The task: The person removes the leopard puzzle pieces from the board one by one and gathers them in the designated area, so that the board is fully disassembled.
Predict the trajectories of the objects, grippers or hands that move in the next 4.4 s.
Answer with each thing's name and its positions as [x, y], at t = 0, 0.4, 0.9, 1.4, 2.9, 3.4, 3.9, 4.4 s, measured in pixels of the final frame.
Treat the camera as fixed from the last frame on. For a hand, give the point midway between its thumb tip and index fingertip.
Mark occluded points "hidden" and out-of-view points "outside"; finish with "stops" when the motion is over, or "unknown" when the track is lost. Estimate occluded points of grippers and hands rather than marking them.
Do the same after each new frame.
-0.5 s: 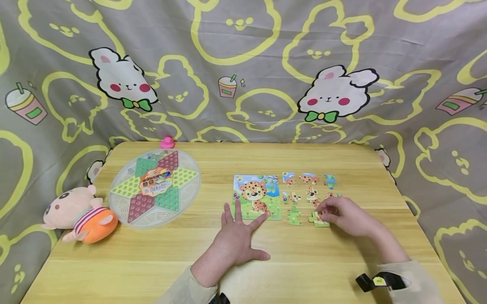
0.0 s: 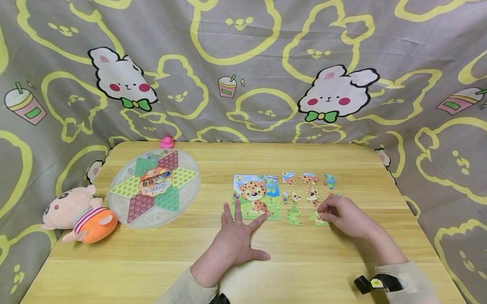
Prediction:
green puzzle corner piece with leopard tail: [273, 212] [273, 212] [273, 212] [273, 212] [274, 207] [286, 205] [312, 204] [332, 211]
right hand: [321, 216] [316, 209] [298, 203] [276, 205] [272, 202] [289, 200] [313, 200] [333, 207]

